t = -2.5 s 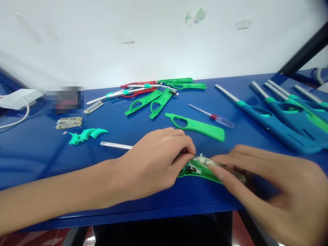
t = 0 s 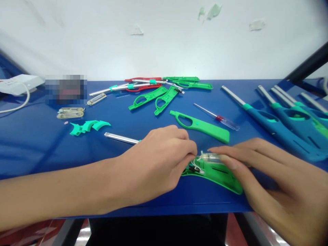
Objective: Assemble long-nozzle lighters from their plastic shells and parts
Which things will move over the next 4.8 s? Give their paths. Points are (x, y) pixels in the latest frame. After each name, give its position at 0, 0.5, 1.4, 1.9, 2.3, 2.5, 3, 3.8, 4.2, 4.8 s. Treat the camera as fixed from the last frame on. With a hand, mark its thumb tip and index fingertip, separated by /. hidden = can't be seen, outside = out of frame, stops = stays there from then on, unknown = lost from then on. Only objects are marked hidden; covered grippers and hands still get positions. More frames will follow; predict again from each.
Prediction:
clear lighter fuel tank: (217, 158) (216, 158) (224, 153) (216, 148) (217, 146) (218, 147) stops
right hand: (224, 159)/(212, 156) (228, 160)/(214, 155) (227, 155)/(217, 143) (224, 147)/(210, 125) (221, 142)/(210, 129) (221, 140)/(216, 131) (221, 139)/(214, 130) (224, 138)/(215, 128) (223, 137)/(221, 127) (221, 139)/(214, 132)

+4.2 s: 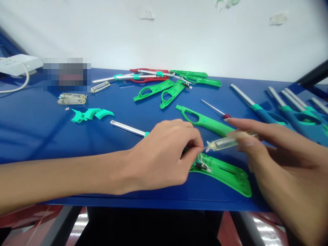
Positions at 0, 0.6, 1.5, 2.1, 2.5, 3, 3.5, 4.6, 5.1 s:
clear lighter fuel tank: (230, 141) (230, 142) (235, 156) (233, 160) (232, 161) (232, 163) (231, 164) (222, 166) (219, 165)
left hand: (196, 147)/(201, 155) (195, 147)/(200, 157) (186, 148)/(203, 150) (199, 152)/(198, 152) (199, 154)/(198, 153) (200, 155)/(197, 154) (198, 153)/(196, 153) (202, 166)/(195, 156) (204, 166)/(200, 155)
right hand: (235, 134)/(231, 123) (233, 135)/(224, 128) (238, 153)/(239, 150) (236, 162)/(235, 162) (237, 164)/(234, 165) (238, 165)/(234, 167) (234, 164)/(232, 165) (231, 170)/(225, 166) (232, 175)/(216, 163)

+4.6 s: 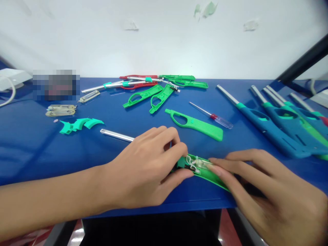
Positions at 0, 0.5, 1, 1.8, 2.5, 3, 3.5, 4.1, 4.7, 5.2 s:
clear lighter fuel tank: (210, 165) (207, 165) (206, 165) (220, 169) (216, 168) (216, 168) (206, 165) (205, 164) stops
left hand: (189, 168)/(184, 158) (191, 168)/(187, 157) (190, 168)/(191, 165) (190, 166)/(192, 168) (189, 168)/(192, 160) (188, 169)/(192, 162) (190, 168)/(198, 167) (192, 169)/(198, 166) (194, 170)/(193, 169) (191, 171)/(196, 162)
right hand: (218, 169)/(212, 166) (219, 173)/(203, 163) (221, 171)/(203, 162) (216, 187)/(204, 164) (223, 187)/(199, 167) (237, 187)/(199, 168) (225, 186)/(200, 172) (224, 185)/(203, 168) (222, 185)/(202, 170) (229, 184)/(200, 171)

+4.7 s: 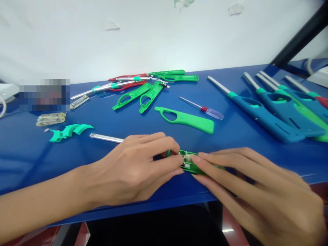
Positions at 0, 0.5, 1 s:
left hand: (180, 166)/(181, 166) (179, 167)/(184, 159) (181, 167)/(184, 162)
right hand: (212, 179)/(191, 166) (219, 177)/(190, 167) (218, 178)/(191, 167)

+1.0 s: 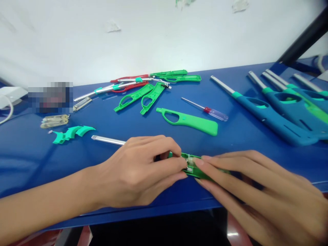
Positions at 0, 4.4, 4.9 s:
left hand: (184, 171)/(187, 166) (162, 171)/(178, 152) (149, 150)/(165, 143)

